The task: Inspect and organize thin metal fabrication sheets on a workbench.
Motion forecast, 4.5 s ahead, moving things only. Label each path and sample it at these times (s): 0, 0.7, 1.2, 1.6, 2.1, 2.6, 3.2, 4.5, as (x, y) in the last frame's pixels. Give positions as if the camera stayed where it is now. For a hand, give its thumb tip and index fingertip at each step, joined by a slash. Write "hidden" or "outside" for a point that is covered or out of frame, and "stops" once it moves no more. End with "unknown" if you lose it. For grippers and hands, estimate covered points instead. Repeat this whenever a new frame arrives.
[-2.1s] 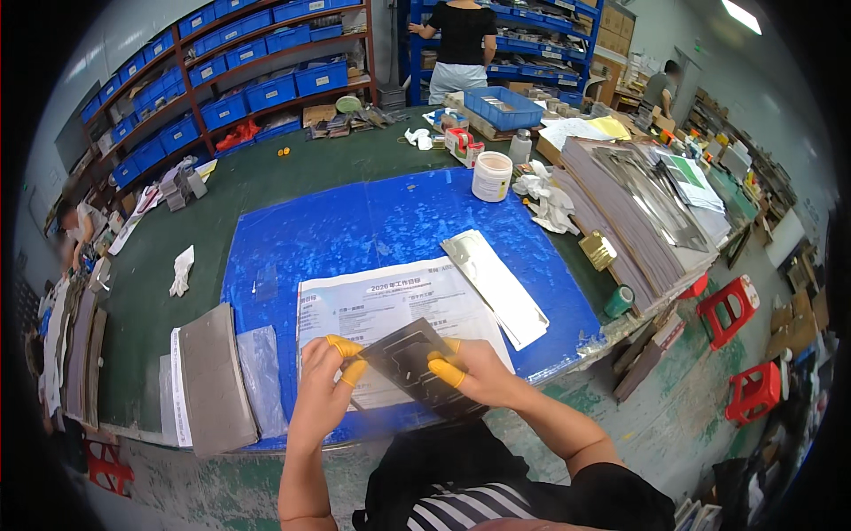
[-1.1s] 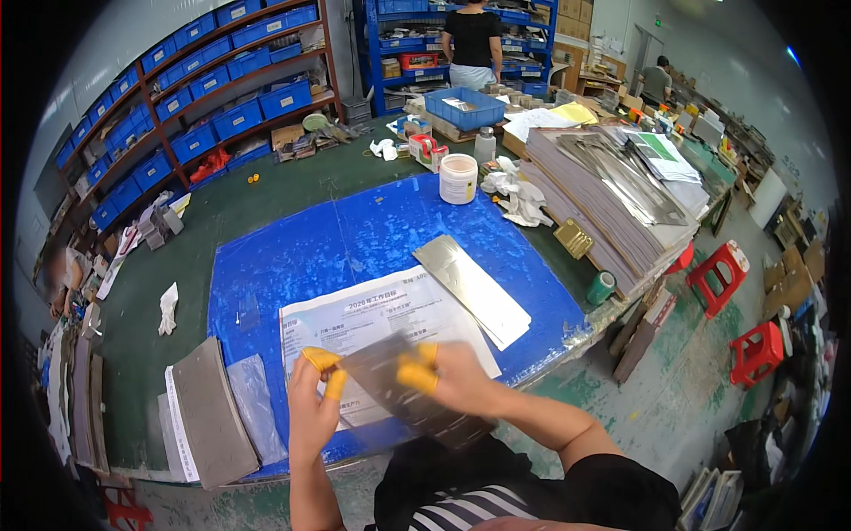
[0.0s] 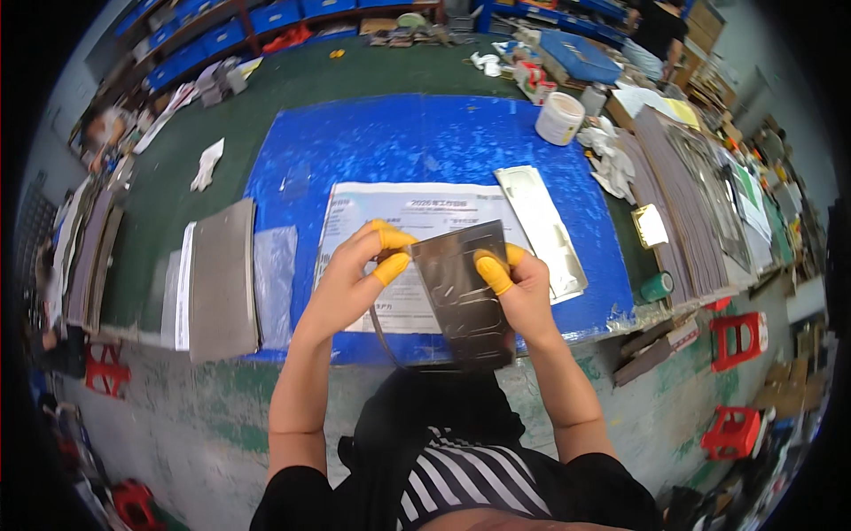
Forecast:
thin metal cut-out frame: (436, 295) (432, 320) (415, 291) (424, 274) (426, 268) (433, 269) (429, 312) (421, 287)
etched rectangular metal panel: (465, 292) (467, 319) (448, 284) (459, 267) (459, 273) (459, 273) (459, 306) (443, 292)
left hand: (403, 263)/(410, 250) (398, 255)/(400, 244) (388, 215)/(391, 196) (382, 257)/(372, 227) (424, 315)/(426, 310) (425, 322)/(423, 316) (434, 332)/(433, 327) (436, 320)/(426, 299)
right hand: (478, 264)/(474, 262) (485, 278)/(480, 268) (483, 297)/(475, 287) (491, 264)/(480, 249) (492, 256)/(479, 247) (482, 272)/(474, 271) (477, 282)/(469, 284) (472, 293)/(466, 295)

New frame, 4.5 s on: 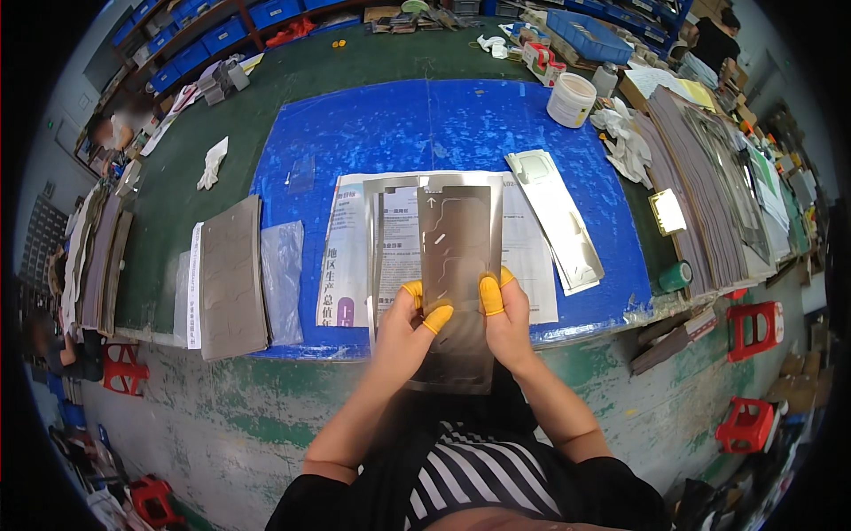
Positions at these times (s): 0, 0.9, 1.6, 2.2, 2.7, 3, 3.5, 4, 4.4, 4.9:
thin metal cut-out frame: (432, 276) (444, 281) (440, 272) (441, 257) (415, 191) (490, 257) (547, 154) (777, 87) (725, 167) (718, 170)
etched rectangular metal panel: (455, 281) (429, 272) (428, 271) (292, 296) (321, 336) (263, 375) (274, 307) (326, 275) (345, 289) (489, 267)
left hand: (447, 310)/(438, 289) (429, 295)/(428, 276) (411, 318)/(414, 297) (350, 314)/(350, 309) (295, 332)/(308, 322) (264, 354)/(285, 337) (242, 317)/(248, 290) (294, 284)/(310, 268) (308, 296)/(324, 278) (466, 295)/(466, 279)
right hand: (485, 282)/(479, 284) (465, 290)/(464, 295) (486, 249)/(484, 264) (519, 207)/(502, 215) (512, 207)/(483, 218) (520, 202)/(488, 209) (620, 176)/(593, 172) (774, 113)/(779, 108) (701, 168)/(715, 156) (541, 288)/(532, 255)

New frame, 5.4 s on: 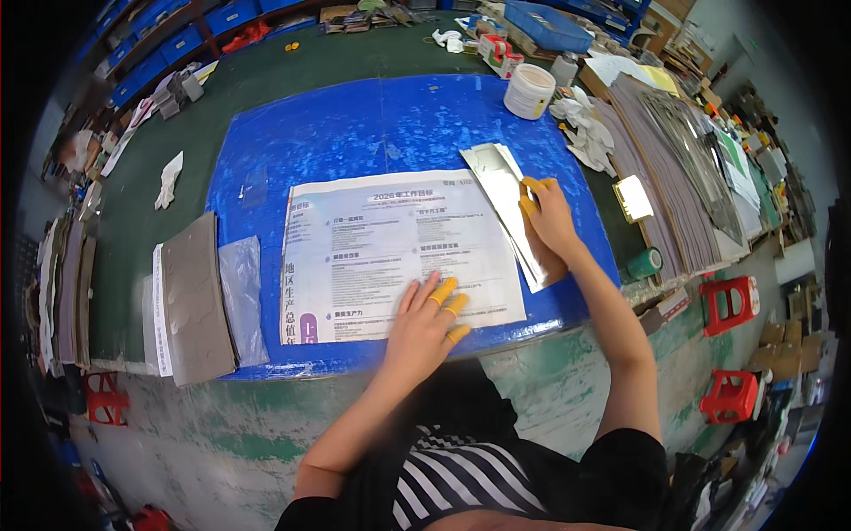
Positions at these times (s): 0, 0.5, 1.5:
left hand: (462, 329)/(462, 301) (466, 323)/(461, 297) (227, 364)/(203, 360)
right hand: (532, 201)/(530, 182) (509, 208)/(519, 181) (407, 230)/(394, 208)

